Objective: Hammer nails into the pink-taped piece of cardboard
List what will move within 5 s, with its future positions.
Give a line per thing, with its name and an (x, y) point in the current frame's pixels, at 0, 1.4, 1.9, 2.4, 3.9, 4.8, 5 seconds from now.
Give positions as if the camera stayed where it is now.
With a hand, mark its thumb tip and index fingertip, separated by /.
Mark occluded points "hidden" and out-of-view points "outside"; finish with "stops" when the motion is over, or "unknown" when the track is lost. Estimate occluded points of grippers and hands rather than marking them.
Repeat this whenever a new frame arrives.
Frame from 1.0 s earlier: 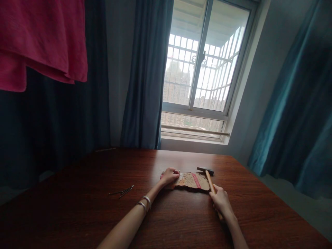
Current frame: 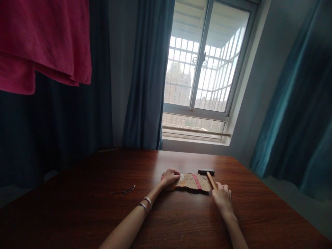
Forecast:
small metal nail: hidden hidden hidden (123, 192) (175, 183) (182, 174) (181, 174)
left hand: (180, 177)/(181, 177) (159, 166)/(158, 166) (126, 183)/(125, 185) (121, 192)/(122, 193) (172, 186)/(175, 184) (166, 182)/(169, 180) (167, 181)/(169, 180)
right hand: (216, 190)/(216, 184) (190, 178)/(188, 178) (190, 178)/(189, 178) (190, 179)/(188, 178) (175, 180)/(175, 182) (184, 173)/(182, 172) (184, 174)/(181, 173)

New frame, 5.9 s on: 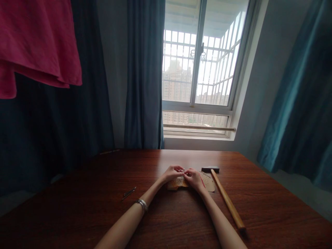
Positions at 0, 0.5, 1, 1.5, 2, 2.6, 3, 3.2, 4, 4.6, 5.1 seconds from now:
hammer with wooden handle: (223, 193) (223, 193) (223, 193) (223, 193) (221, 192) (205, 183) (204, 185) (202, 186) stops
right hand: (185, 174)/(183, 175) (185, 174)/(184, 175) (186, 175)/(184, 176) (218, 184)/(222, 181) (217, 185)/(217, 187) (203, 178)/(201, 182) (201, 179)/(203, 187) (200, 180)/(200, 185) (199, 181)/(199, 187) stops

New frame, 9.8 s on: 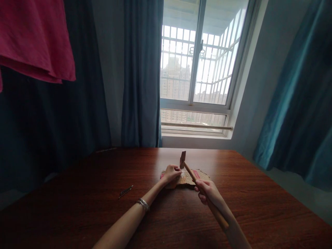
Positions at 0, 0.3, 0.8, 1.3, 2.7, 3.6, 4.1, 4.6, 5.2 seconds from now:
hammer with wooden handle: (198, 185) (197, 184) (208, 183) (220, 185) (221, 191) stops
small metal nail: hidden hidden hidden hidden hidden (130, 187) (140, 181) (184, 189) (185, 192)
right hand: (196, 179)/(195, 184) (196, 180)/(194, 182) (204, 178)/(203, 181) (218, 183)/(216, 184) (219, 186)/(221, 183) (208, 182)/(205, 181) (207, 182)/(203, 182) (189, 187)/(188, 192) (186, 192)/(186, 195)

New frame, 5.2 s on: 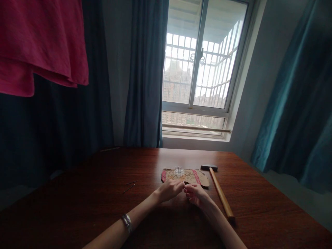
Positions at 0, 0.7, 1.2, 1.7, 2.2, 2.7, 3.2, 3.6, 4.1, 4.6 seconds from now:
small metal nail: (184, 187) (187, 178) (183, 170) stops
left hand: (181, 188)/(181, 189) (180, 190)/(183, 190) (179, 191)/(182, 191) (179, 191)/(183, 192) (177, 186)/(180, 185) (173, 178)/(175, 176) (180, 170)/(180, 168) stops
right hand: (185, 187)/(186, 190) (188, 177)/(188, 178) (185, 169)/(184, 170) (185, 170)/(183, 169) (185, 170)/(183, 170) (184, 171)/(183, 171) (184, 171)/(183, 171) (184, 170)/(183, 172) (186, 169)/(184, 169) (221, 190)/(224, 187)

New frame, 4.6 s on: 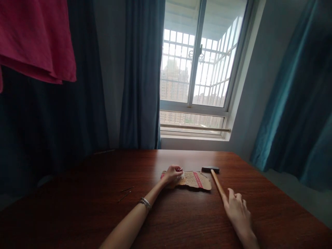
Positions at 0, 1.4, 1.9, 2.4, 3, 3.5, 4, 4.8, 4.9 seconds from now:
hammer with wooden handle: (222, 194) (202, 189) (199, 189) stops
right hand: (226, 196)/(229, 191) (207, 192)/(201, 201) (204, 195)/(199, 203) stops

